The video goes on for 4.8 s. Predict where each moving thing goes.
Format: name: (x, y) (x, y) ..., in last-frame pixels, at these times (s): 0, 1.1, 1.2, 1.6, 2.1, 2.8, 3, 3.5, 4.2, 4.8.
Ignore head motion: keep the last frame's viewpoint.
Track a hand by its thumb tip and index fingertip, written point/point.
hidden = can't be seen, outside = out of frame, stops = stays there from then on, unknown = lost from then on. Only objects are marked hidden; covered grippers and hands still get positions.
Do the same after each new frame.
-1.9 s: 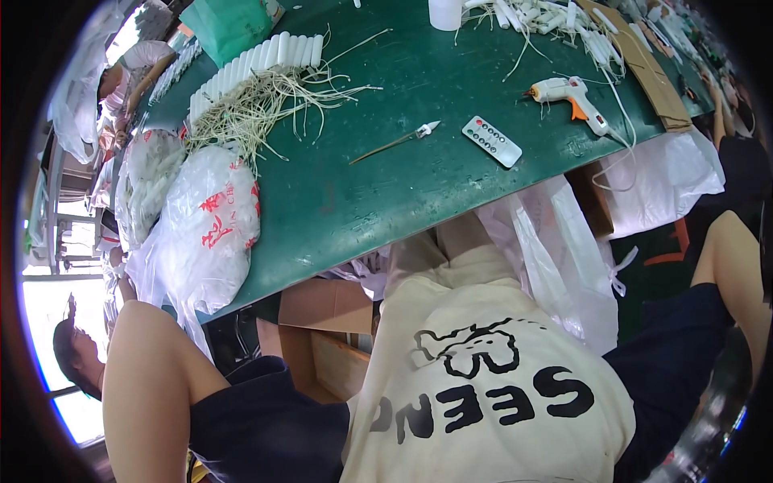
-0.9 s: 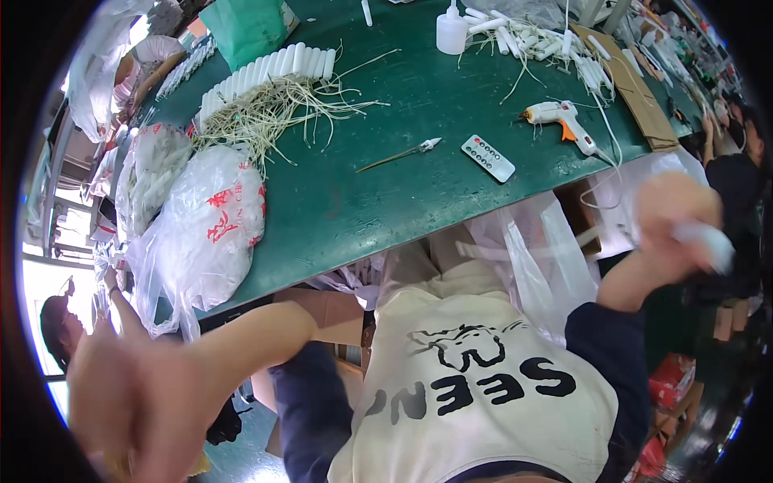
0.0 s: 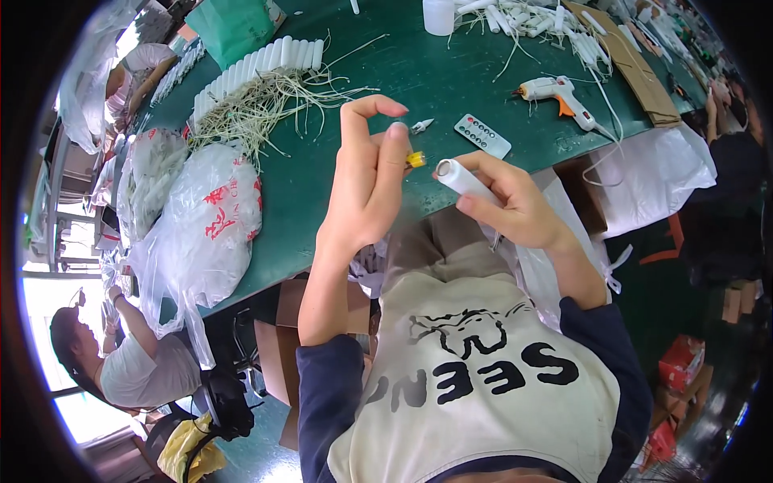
white candle tube with wires: (469, 185) (457, 189) (456, 191) (467, 181) (476, 178) (479, 184) (476, 192) (445, 199) (425, 221) (426, 238)
yellow battery: (414, 159) (426, 175) (427, 179) hidden hidden hidden hidden hidden hidden hidden
thin stick with white flame-shaped tip: (409, 132) (409, 132) (409, 132) (409, 132) (424, 130) (480, 170) (476, 184) (453, 183) (438, 207) (440, 226)
small remote control: (482, 136) (482, 136) (482, 136) (482, 136) (482, 136) (482, 136) (482, 136) (482, 136) (478, 136) (502, 173)
left hand: (398, 130)/(391, 112) (414, 143)/(445, 112) (420, 149)/(446, 120) (386, 129)/(374, 116) (405, 132)/(399, 138) (450, 165)/(442, 181) (453, 179)/(450, 189) (425, 188)/(440, 192) (409, 206)/(423, 212) (410, 226)/(425, 230)
right hand: (460, 200)/(443, 172) (448, 206)/(442, 183) (445, 208)/(441, 182) (455, 197)/(455, 177) (464, 192)/(463, 172) (467, 196)/(467, 175) (461, 209)/(464, 187) (481, 129)/(485, 121) (472, 140)/(481, 128) (489, 152)/(493, 176)

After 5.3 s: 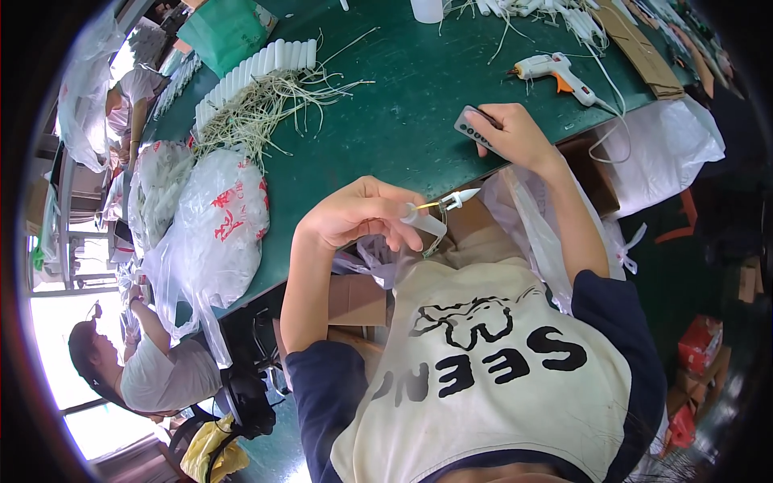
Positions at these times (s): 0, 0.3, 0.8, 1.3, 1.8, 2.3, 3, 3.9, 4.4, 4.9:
white candle tube with wires: (424, 221) (420, 223) (420, 219) (421, 219) (415, 193) (440, 154) (437, 143) (427, 133) (406, 115) (337, 127)
yellow battery: hidden hidden hidden hidden hidden hidden hidden (384, 150) (349, 148) (313, 150)
thin stick with white flame-shaped tip: (426, 205) (422, 207) (428, 205) (426, 203) (407, 171) (381, 113) hidden (376, 146) stops
small remote control: (481, 130) (471, 144) (504, 176) (464, 115) (466, 125) (460, 115) stops
left hand: (404, 210)/(423, 213) (401, 213)/(418, 216) (404, 205)/(419, 213) (402, 207)/(417, 211) (387, 182)/(406, 185) (367, 125)/(385, 122) (391, 94)/(428, 124) (388, 110)/(405, 142) (373, 137)/(382, 130) (332, 134)/(346, 133)
right hand: (469, 113)/(478, 138) (457, 131)/(474, 148) (492, 168)/(517, 179) (454, 105)/(462, 101) (453, 129)/(448, 106) (456, 169)/(443, 154) (461, 150)/(447, 130) (453, 135)/(427, 116) (425, 130)/(408, 108) (378, 148)/(374, 102)

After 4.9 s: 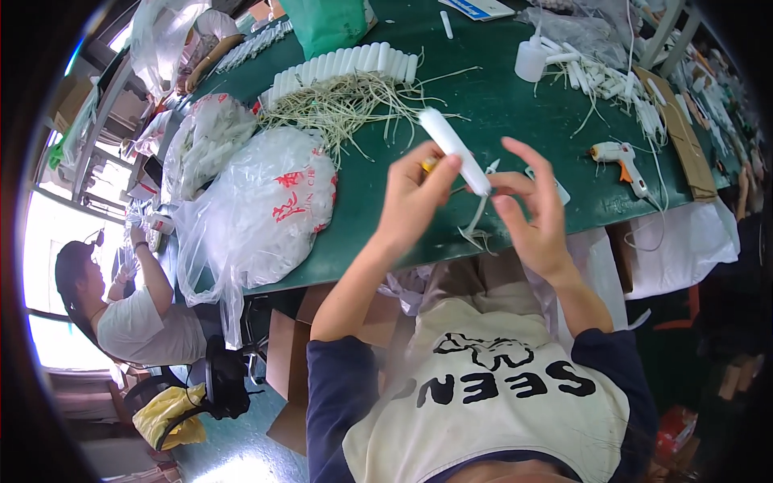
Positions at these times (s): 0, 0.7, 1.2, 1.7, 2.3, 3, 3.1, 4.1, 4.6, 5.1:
white candle tube with wires: (455, 152) (270, 71) (283, 76) stops
white candle tube with wires: hidden hidden hidden hidden hidden hidden hidden (624, 76) (602, 167) (553, 193)
yellow battery: (429, 165) hidden hidden (244, 72) (260, 86) hidden hidden hidden (502, 137) hidden
left hand: (456, 158)/(463, 162) (278, 79)/(261, 84) (278, 79)/(265, 87) (258, 61)/(246, 72) (280, 78)/(264, 84) (295, 88)/(281, 91) (295, 88)/(282, 91) (369, 94)/(369, 95) (502, 105)/(511, 88) (558, 144)/(579, 120)
right hand: (499, 189)/(503, 146) (558, 180)/(546, 172) (553, 180)/(543, 174) (561, 187)/(551, 179) (604, 160)/(597, 157) (606, 94)/(593, 78) (604, 94)/(593, 79) (623, 46)/(604, 40) (584, 196)/(576, 180) (558, 226)/(561, 210)

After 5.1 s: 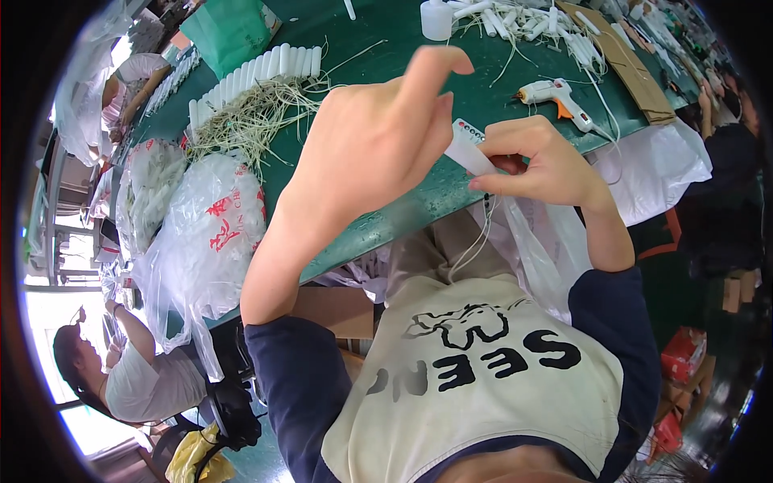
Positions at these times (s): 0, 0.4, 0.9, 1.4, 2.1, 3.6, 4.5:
white candle tube with wires: (467, 152) (464, 151) (466, 152) (451, 154) (471, 157) (454, 179) (453, 184)
thin stick with white flame-shaped tip: hidden hidden hidden hidden (396, 153) (430, 188) (426, 193)
small remote control: (473, 134) (473, 134) (473, 134) (473, 134) (473, 134) (471, 135) (493, 149)
left hand: (443, 100)/(460, 65) (457, 99)/(447, 68) (446, 100)/(474, 75) (450, 123)/(447, 88) (390, 152)/(381, 149) (447, 170)/(458, 175) (448, 179)/(458, 183)
right hand: (481, 187)/(482, 169) (479, 180)/(481, 164) (480, 175)/(482, 160) (474, 179)/(483, 167) (482, 178)/(500, 172) (474, 136)/(482, 119) (485, 129)/(486, 149)

